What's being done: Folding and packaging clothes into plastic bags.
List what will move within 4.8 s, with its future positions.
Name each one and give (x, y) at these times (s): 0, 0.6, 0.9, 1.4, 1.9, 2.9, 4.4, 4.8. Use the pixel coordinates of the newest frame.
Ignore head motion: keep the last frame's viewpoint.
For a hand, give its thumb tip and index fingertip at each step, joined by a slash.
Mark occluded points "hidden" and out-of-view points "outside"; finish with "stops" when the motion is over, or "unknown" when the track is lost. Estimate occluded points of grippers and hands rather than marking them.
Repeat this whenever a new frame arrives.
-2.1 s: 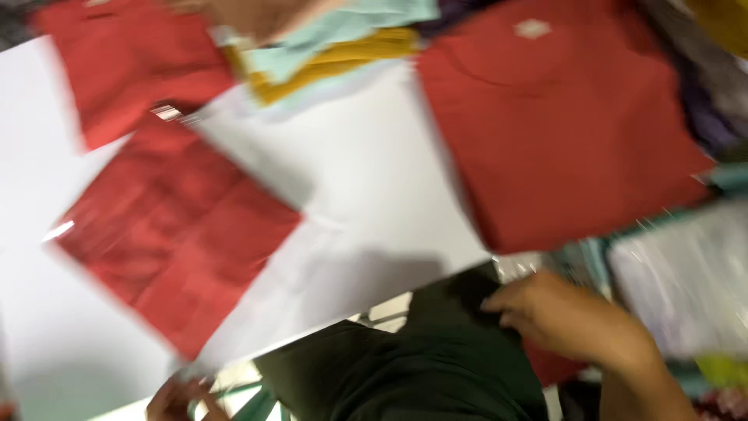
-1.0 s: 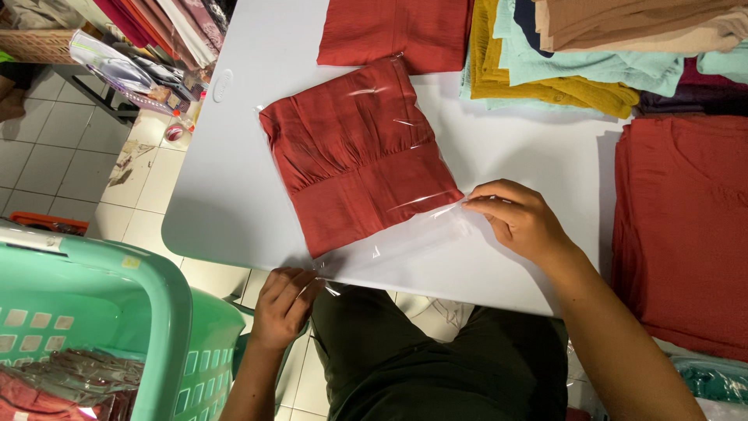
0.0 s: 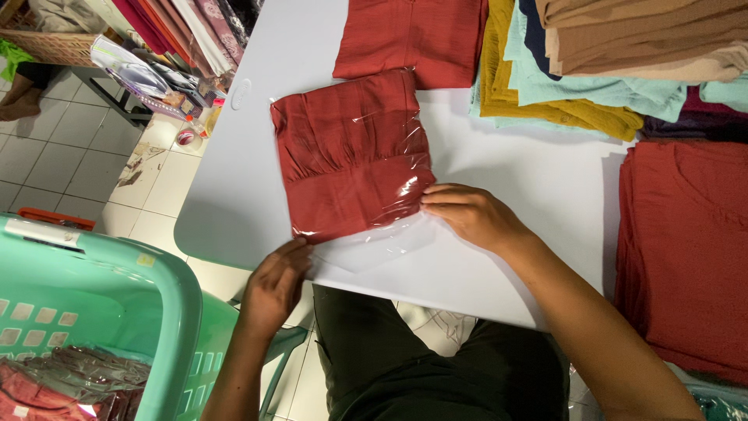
red shirt packaged in clear plastic: (353, 158) (297, 131) (298, 134) (299, 134) (299, 139) (301, 137) (302, 138) (310, 138)
left hand: (309, 265)/(312, 267) (273, 239)/(276, 241) (264, 254)/(266, 252) (272, 255)/(277, 254) (262, 247)/(268, 247) (262, 232)/(262, 235) (253, 208)/(253, 210) (253, 207)/(247, 200)
right hand: (435, 213)/(425, 215) (401, 158)/(394, 161) (419, 154)/(414, 152) (400, 173)/(403, 182) (400, 162)/(403, 164) (400, 151)/(402, 144) (385, 152)/(383, 144) (326, 212)/(310, 192)

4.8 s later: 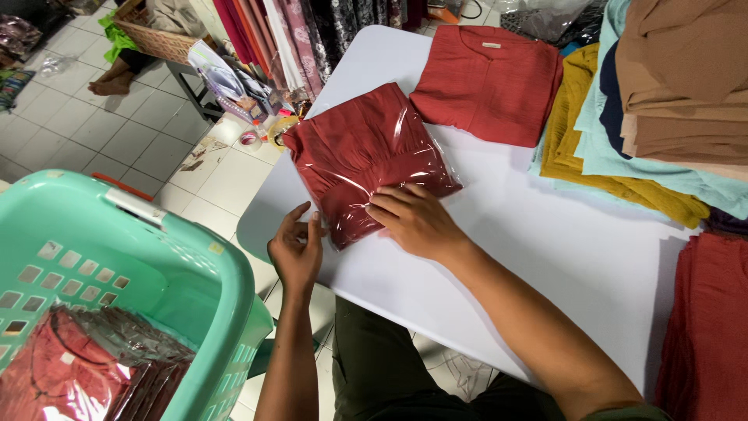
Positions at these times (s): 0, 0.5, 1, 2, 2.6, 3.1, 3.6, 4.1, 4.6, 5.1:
red shirt packaged in clear plastic: (372, 164) (383, 176) (424, 217) (421, 212) (429, 230) (418, 249) (344, 265) (107, 370) (23, 416) (26, 411)
left hand: (316, 219)/(312, 212) (295, 194)/(312, 200) (376, 186)/(368, 165) (401, 186)/(392, 164) (338, 242)/(313, 237) (353, 259)/(340, 276) (276, 290)/(250, 284) outside outside outside
right hand: (379, 237)/(369, 215) (476, 136)/(470, 133) (480, 176)/(490, 151) (415, 208)/(425, 171) (435, 208)/(468, 211) (448, 215)/(475, 192) (384, 211)/(391, 202) (123, 310)/(134, 269) (106, 377)/(66, 347) (99, 365)/(69, 340)

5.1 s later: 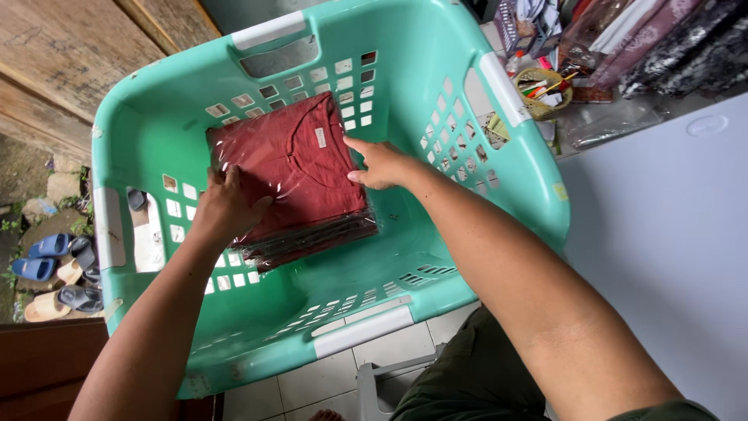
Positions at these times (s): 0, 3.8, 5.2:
left hand: (270, 211)/(236, 174) outside outside
right hand: (351, 183)/(342, 144) outside outside

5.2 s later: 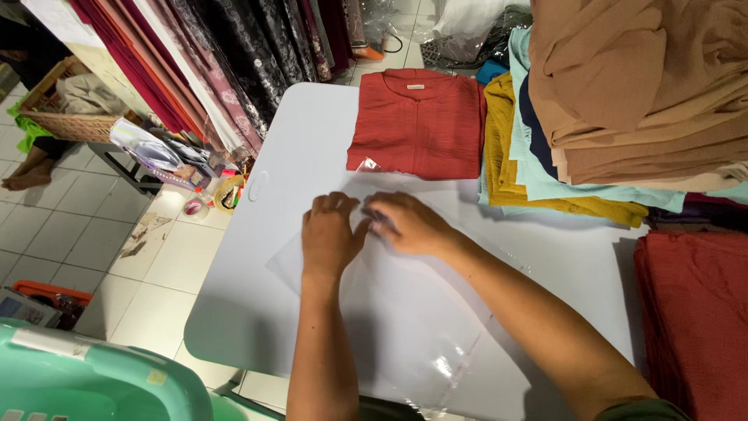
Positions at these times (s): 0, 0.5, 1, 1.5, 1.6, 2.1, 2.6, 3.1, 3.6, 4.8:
folded red shirt: (417, 124) (419, 123) (415, 149) (475, 280) (481, 301) (490, 328) (477, 322) (483, 324) (508, 315) (490, 274)
clear plastic bag: (395, 292) (366, 282) (336, 264) (325, 234) (327, 232) (331, 216) (346, 219) (346, 225) (346, 225) (334, 212)
left hand: (364, 231)/(356, 210) (363, 234)/(327, 209) (358, 228)/(336, 204) (361, 230)/(345, 194) (376, 220)/(352, 185) (361, 204)/(347, 180) (366, 242)/(341, 224) (406, 317)/(391, 319) (488, 276)/(479, 270) (351, 268)/(356, 263)
right hand: (376, 231)/(368, 211) (411, 178)/(406, 148) (425, 177)/(426, 168) (529, 330)/(504, 308) (538, 358)/(512, 336) outside/(497, 375) (536, 310)/(560, 290) (533, 309)/(549, 314) (499, 283)/(517, 286) (521, 290)/(505, 247)

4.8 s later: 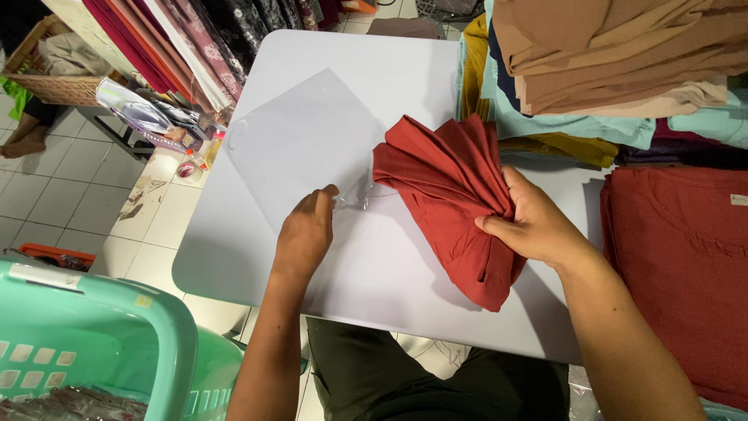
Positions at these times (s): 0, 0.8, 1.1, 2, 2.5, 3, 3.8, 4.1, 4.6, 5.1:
folded red shirt: (458, 208) (417, 205) (419, 218) (433, 240) (424, 216) (421, 197) (406, 177) (401, 184) (411, 175) (390, 168)
clear plastic bag: (309, 152) (340, 139) (314, 136) (325, 135) (333, 129) (344, 137) (376, 147) (382, 152) (403, 139) (378, 129)
left hand: (330, 211)/(335, 205) (364, 227)/(365, 199) (322, 188)/(338, 178) (354, 175)/(362, 173) (356, 158)/(360, 156) (402, 166)/(403, 163) (382, 182)/(361, 180) (380, 173)/(351, 162) (407, 217)/(380, 164) (381, 198)/(388, 184)
right hand: (488, 223)/(475, 184) (452, 238)/(431, 217) (437, 235)/(412, 229) (473, 233)/(433, 217) (452, 223)/(426, 201) (433, 207)/(428, 185) (429, 200)/(426, 182) (415, 207)/(413, 184) (416, 194)/(419, 168) (400, 178)/(408, 147)

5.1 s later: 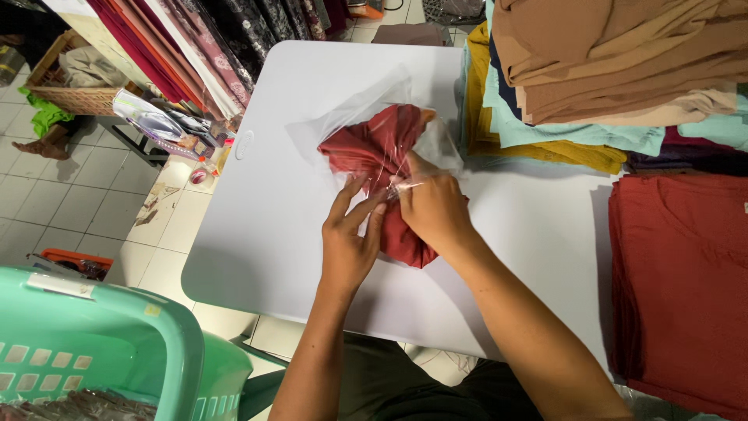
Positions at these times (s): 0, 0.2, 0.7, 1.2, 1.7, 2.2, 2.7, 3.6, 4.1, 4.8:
folded red shirt: (392, 178) (390, 187) (401, 188) (400, 187) (401, 187) (397, 194) (395, 194) (395, 189) (390, 187) (362, 194)
clear plastic bag: (376, 143) (374, 143) (380, 152) (371, 155) (374, 155) (382, 164) (379, 165) (382, 164) (377, 160) (351, 162)
left hand: (382, 209)/(388, 195) (371, 208)/(375, 195) (390, 215)/(391, 201) (378, 222)/(384, 210) (384, 237)/(364, 209) (335, 201)/(325, 201) (333, 202)/(326, 199) (332, 212)/(336, 211) (337, 201)/(327, 205) (383, 256)/(378, 248)
right hand: (401, 188)/(409, 157) (409, 185)/(422, 145) (384, 197)/(380, 174) (327, 168)/(323, 163) (320, 195)/(309, 171) (372, 175)/(386, 134) (372, 181)/(391, 125) (345, 184)/(344, 155) (357, 188)/(366, 151) (431, 204)/(446, 195)

